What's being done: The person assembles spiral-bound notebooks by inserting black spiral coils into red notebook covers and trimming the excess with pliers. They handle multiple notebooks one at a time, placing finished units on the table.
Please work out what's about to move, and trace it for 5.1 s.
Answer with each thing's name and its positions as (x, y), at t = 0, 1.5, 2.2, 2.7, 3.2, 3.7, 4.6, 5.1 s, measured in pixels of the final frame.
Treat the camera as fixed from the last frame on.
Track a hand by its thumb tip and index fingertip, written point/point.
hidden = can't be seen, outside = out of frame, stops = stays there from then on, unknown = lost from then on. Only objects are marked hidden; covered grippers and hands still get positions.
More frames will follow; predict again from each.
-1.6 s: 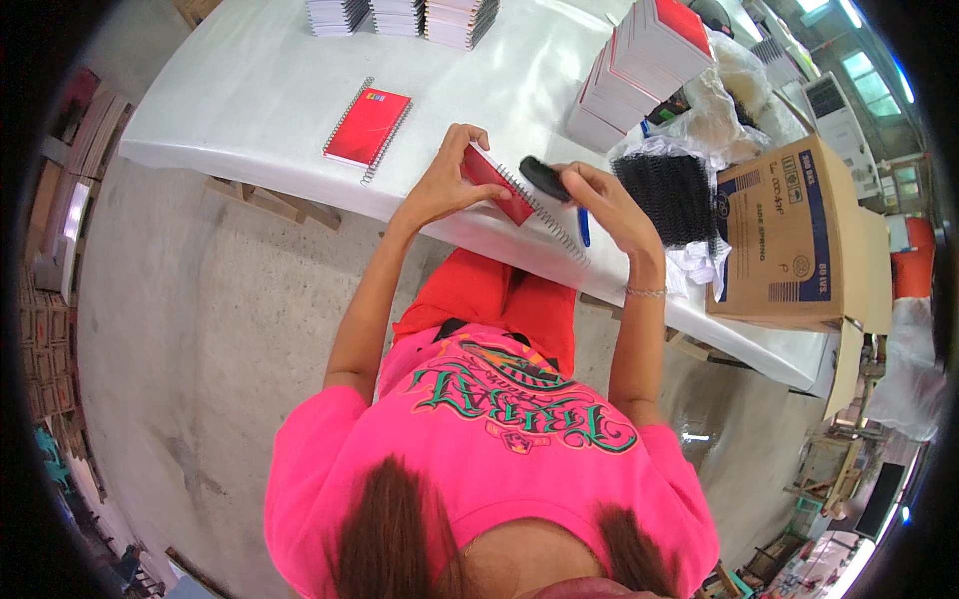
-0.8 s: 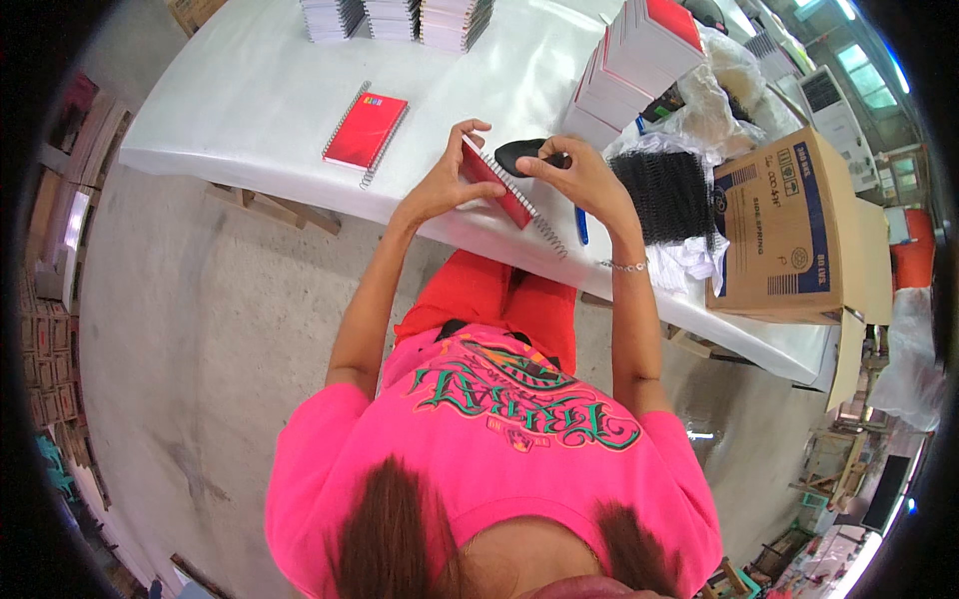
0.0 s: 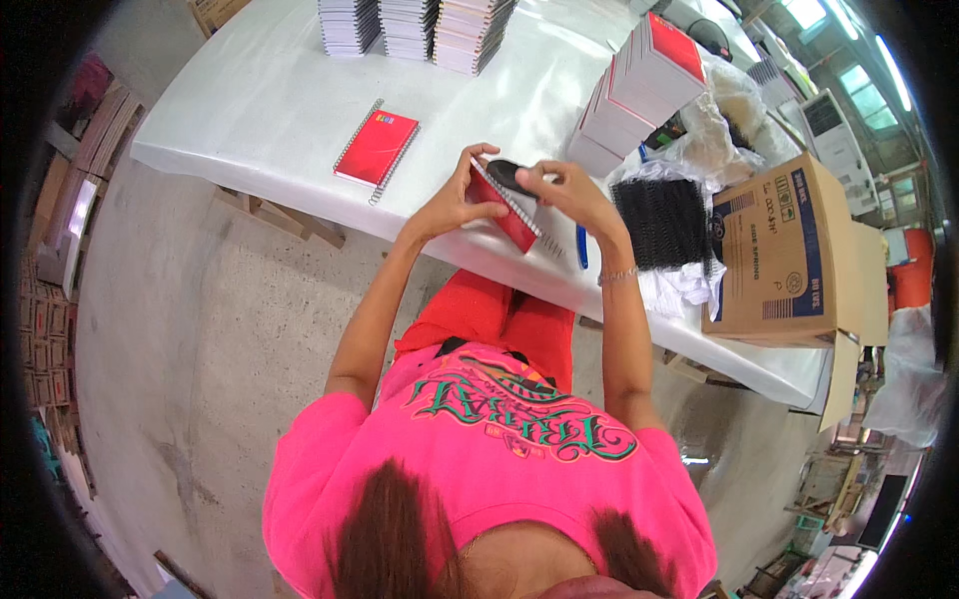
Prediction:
red notebook: (502, 207) (517, 208) (536, 205) (538, 203) (434, 125) (376, 141) stops
red notebook: (677, 48) (677, 48) (677, 48) (677, 48) (677, 48) (677, 48) (680, 44) (652, 101)
black rubber pad: (514, 177) (529, 161) stops
blue-handled pliers: (581, 244) (544, 224) (504, 244) (509, 249) (596, 222) (590, 221) (602, 222) (602, 222)
black spiral coil: (518, 210) (543, 190) (543, 192) (543, 189) (418, 98) (354, 123) (358, 130) (358, 130)
left hand: (508, 211)/(494, 146) (500, 203)/(499, 186) (490, 205)/(498, 189) (489, 211)/(498, 192) (388, 140)/(381, 130) (338, 148)/(328, 151) (336, 155)/(315, 147) (524, 119)/(541, 80)
right hand: (523, 169)/(526, 188) (525, 241)/(548, 204) (497, 258)/(512, 218) (502, 248)/(506, 221) (582, 221)/(589, 204) (580, 222)/(586, 204) (689, 53)/(679, 61) (648, 121)/(651, 92)

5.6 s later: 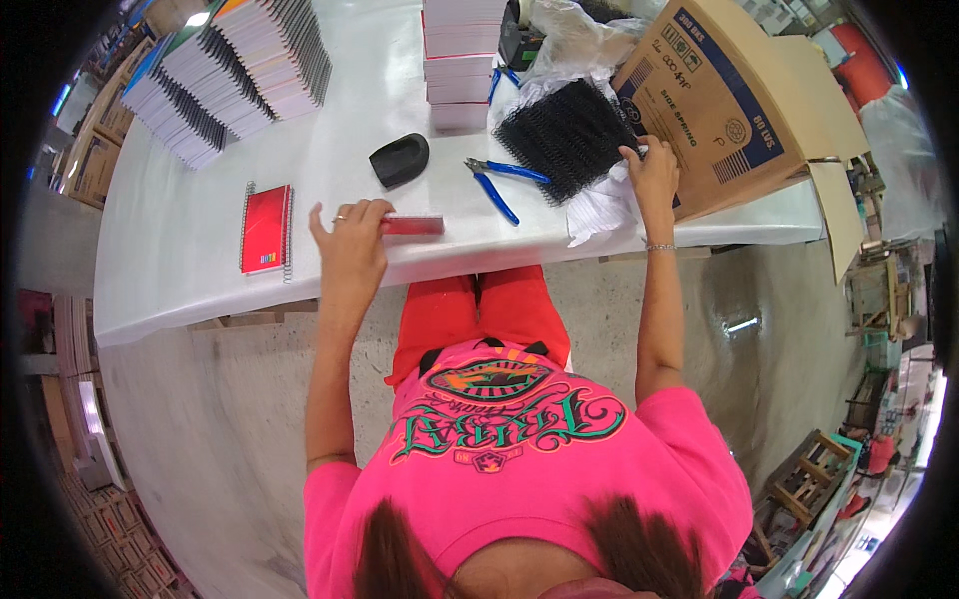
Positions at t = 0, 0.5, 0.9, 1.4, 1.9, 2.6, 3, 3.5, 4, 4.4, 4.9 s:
red notebook: (402, 226) (396, 223) (400, 222) (398, 222) (397, 223) (395, 226) (396, 228) (399, 261) (371, 232) (368, 237) (357, 234)
black spiral coil: hidden (641, 128) (620, 124) (474, 195) (469, 206) (468, 199) (471, 206) (501, 246) (453, 195) (453, 195) (456, 220)
left hand: (375, 222)/(385, 203) (449, 225)/(407, 200) (454, 214)/(411, 205) (453, 217)/(417, 206) (452, 218)/(418, 204) (454, 220)/(427, 207) (446, 222)/(429, 208) (424, 268)/(421, 258) (405, 227)/(394, 213) (383, 231)/(353, 216) (390, 229)/(346, 210)
right hand: (628, 144)/(642, 139) (645, 128)/(656, 124) (635, 122)/(628, 112) (476, 204)/(475, 188) (473, 213)/(469, 205) (472, 205)/(471, 190) (466, 218)/(463, 205) (466, 267)/(459, 252) (430, 208)/(431, 196) (416, 211)/(420, 204) (401, 181)/(406, 166)

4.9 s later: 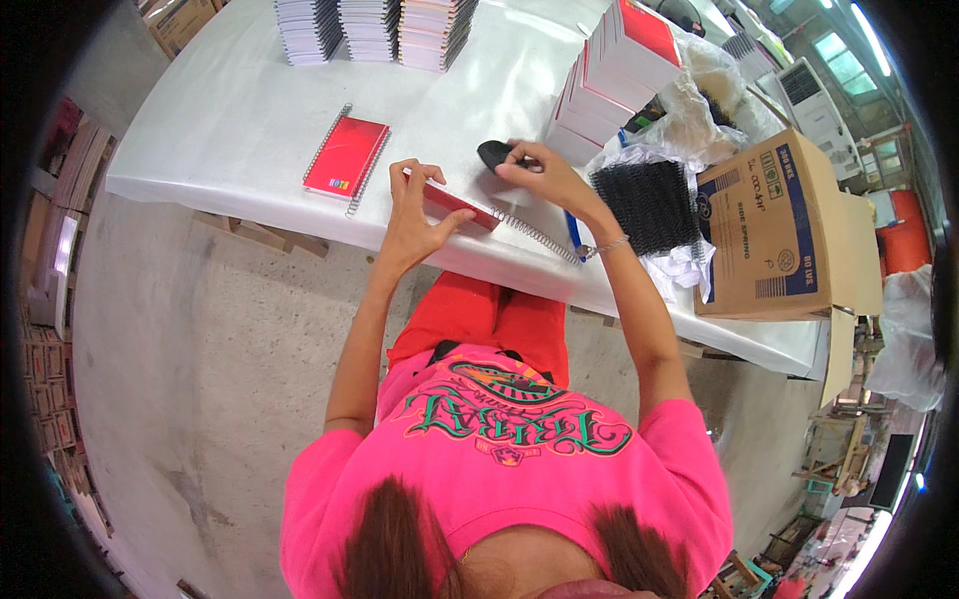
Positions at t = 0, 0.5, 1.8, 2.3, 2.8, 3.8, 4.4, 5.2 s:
red notebook: (454, 204) (468, 207) (493, 208) (492, 210) (498, 214) (497, 201) stops
black rubber pad: (502, 157) (527, 213) (544, 205) (526, 207) (519, 203) (525, 176) stops
blue-handled pliers: (574, 232) (574, 232) (574, 232) (574, 232) (574, 232) (574, 232) (586, 218) (528, 241)
black spiral coil: (536, 235) (536, 252) (540, 235) (529, 233) (524, 228) (511, 189) stops
left hand: (472, 214)/(441, 176) (488, 223)/(456, 177) (504, 221)/(474, 158) (502, 222)/(477, 153) (504, 227)/(482, 159) (492, 200)/(469, 157) (467, 187)/(462, 177) (469, 186)/(474, 173)
right hand: (504, 176)/(508, 165) (544, 228)/(531, 225) (566, 212)/(546, 215) (547, 215)/(533, 208) (543, 204)/(528, 199) (539, 186)/(546, 167) (572, 231)/(597, 200) (515, 255)/(529, 211)

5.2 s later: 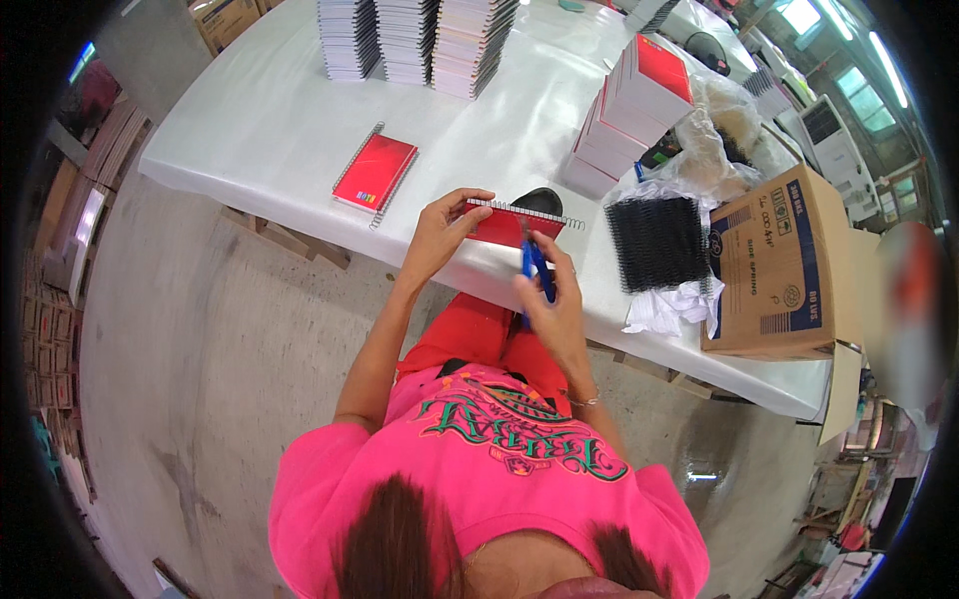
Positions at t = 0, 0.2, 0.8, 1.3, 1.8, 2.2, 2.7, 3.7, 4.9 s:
red notebook: (512, 226) (516, 226) (522, 229) (503, 224) (382, 148) (361, 170) (384, 170) (387, 167) (377, 170)
black rubber pad: (538, 202) (538, 202) (538, 202) (538, 202) (525, 216) (539, 209) (540, 211) (536, 208) (563, 199)
blue-handled pliers: (535, 262) (494, 253) (479, 247) (531, 267) (594, 239) stops
black spiral coil: (524, 211) (527, 212) (528, 211) (515, 198) (395, 121) (384, 169) (395, 185) stops
left hand: (486, 210)/(492, 198) (484, 210)/(491, 200) (475, 215)/(488, 201) (467, 213)/(470, 190) (336, 120)/(350, 100) (393, 115)/(406, 123) (394, 146)/(404, 128) (383, 161)/(378, 139) (535, 207)/(546, 191)
right hand: (524, 277)/(541, 237) (487, 276)/(509, 227) (473, 269)/(492, 224) (527, 274)/(524, 243) (511, 237)/(530, 197) (518, 225)/(529, 202) (518, 225)/(529, 202) (516, 221)/(529, 199) (680, 82)/(698, 81)

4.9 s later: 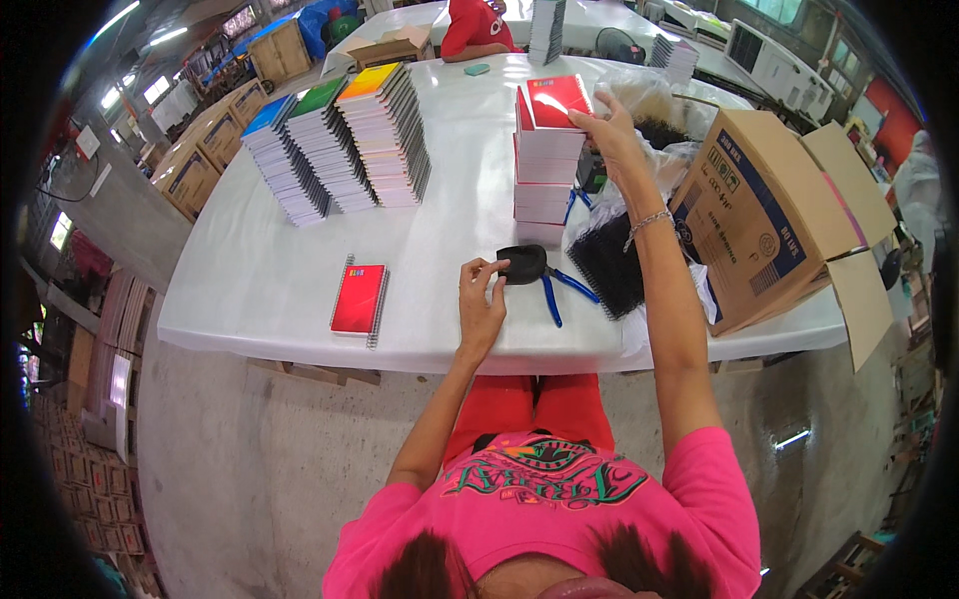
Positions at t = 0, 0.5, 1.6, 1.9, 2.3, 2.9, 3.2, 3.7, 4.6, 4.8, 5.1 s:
red notebook: (557, 102) (497, 300) (506, 309) stops
black spiral coil: hidden hidden hidden hidden (686, 247) (680, 254) (576, 298) (569, 300) (568, 298) (567, 305) (569, 309)
left hand: (502, 282)/(505, 263) (502, 307)/(518, 279) (550, 309)/(512, 299) (546, 308)/(518, 302) (548, 310)/(519, 301) (548, 313)/(529, 301) stops
right hand: (568, 108)/(589, 94) (524, 304)/(514, 287) (666, 278)/(676, 259) (669, 278)/(678, 264) (683, 263)/(685, 260) (667, 253)/(676, 234) (570, 302)/(567, 289) (560, 307)/(557, 295) (564, 299)/(560, 297) (558, 305)/(558, 304) (555, 316)/(557, 306)

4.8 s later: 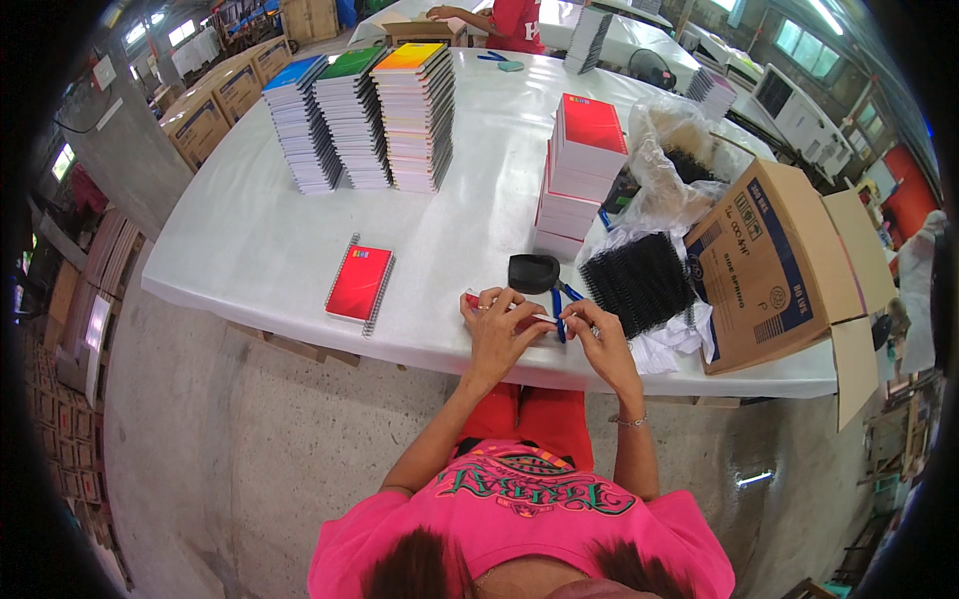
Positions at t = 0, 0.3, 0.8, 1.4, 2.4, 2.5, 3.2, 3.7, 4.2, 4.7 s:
red notebook: (512, 313) (513, 313) (514, 315) (510, 317) (509, 314) (508, 316) (458, 307) (455, 308) (472, 309) (474, 311)
black rubber pad: (533, 273) (533, 273) (533, 273) (533, 273) (533, 273) (533, 273) (534, 271) (519, 277) (534, 309) (524, 311)
black spiral coil: (575, 322) (576, 326) (574, 327) (570, 322) (567, 315) (566, 318) (540, 330) (529, 337) (533, 345) (530, 330)
left hand: (551, 329)/(539, 317) (549, 329)/(539, 316) (548, 328)/(543, 313) (539, 323)/(541, 304) (536, 322)/(540, 296) (533, 321)/(532, 291) (466, 315)/(443, 293) (457, 314)/(438, 292) (486, 317)/(458, 281) (486, 316)/(459, 280)
right hand: (567, 320)/(567, 319) (561, 330)/(564, 321) (565, 326)/(562, 325) (560, 315)/(564, 308) (546, 318)/(553, 308) (546, 318)/(551, 311) (520, 298)/(541, 268) (513, 302)/(527, 286) (562, 306)/(553, 311) (532, 311)/(534, 313)

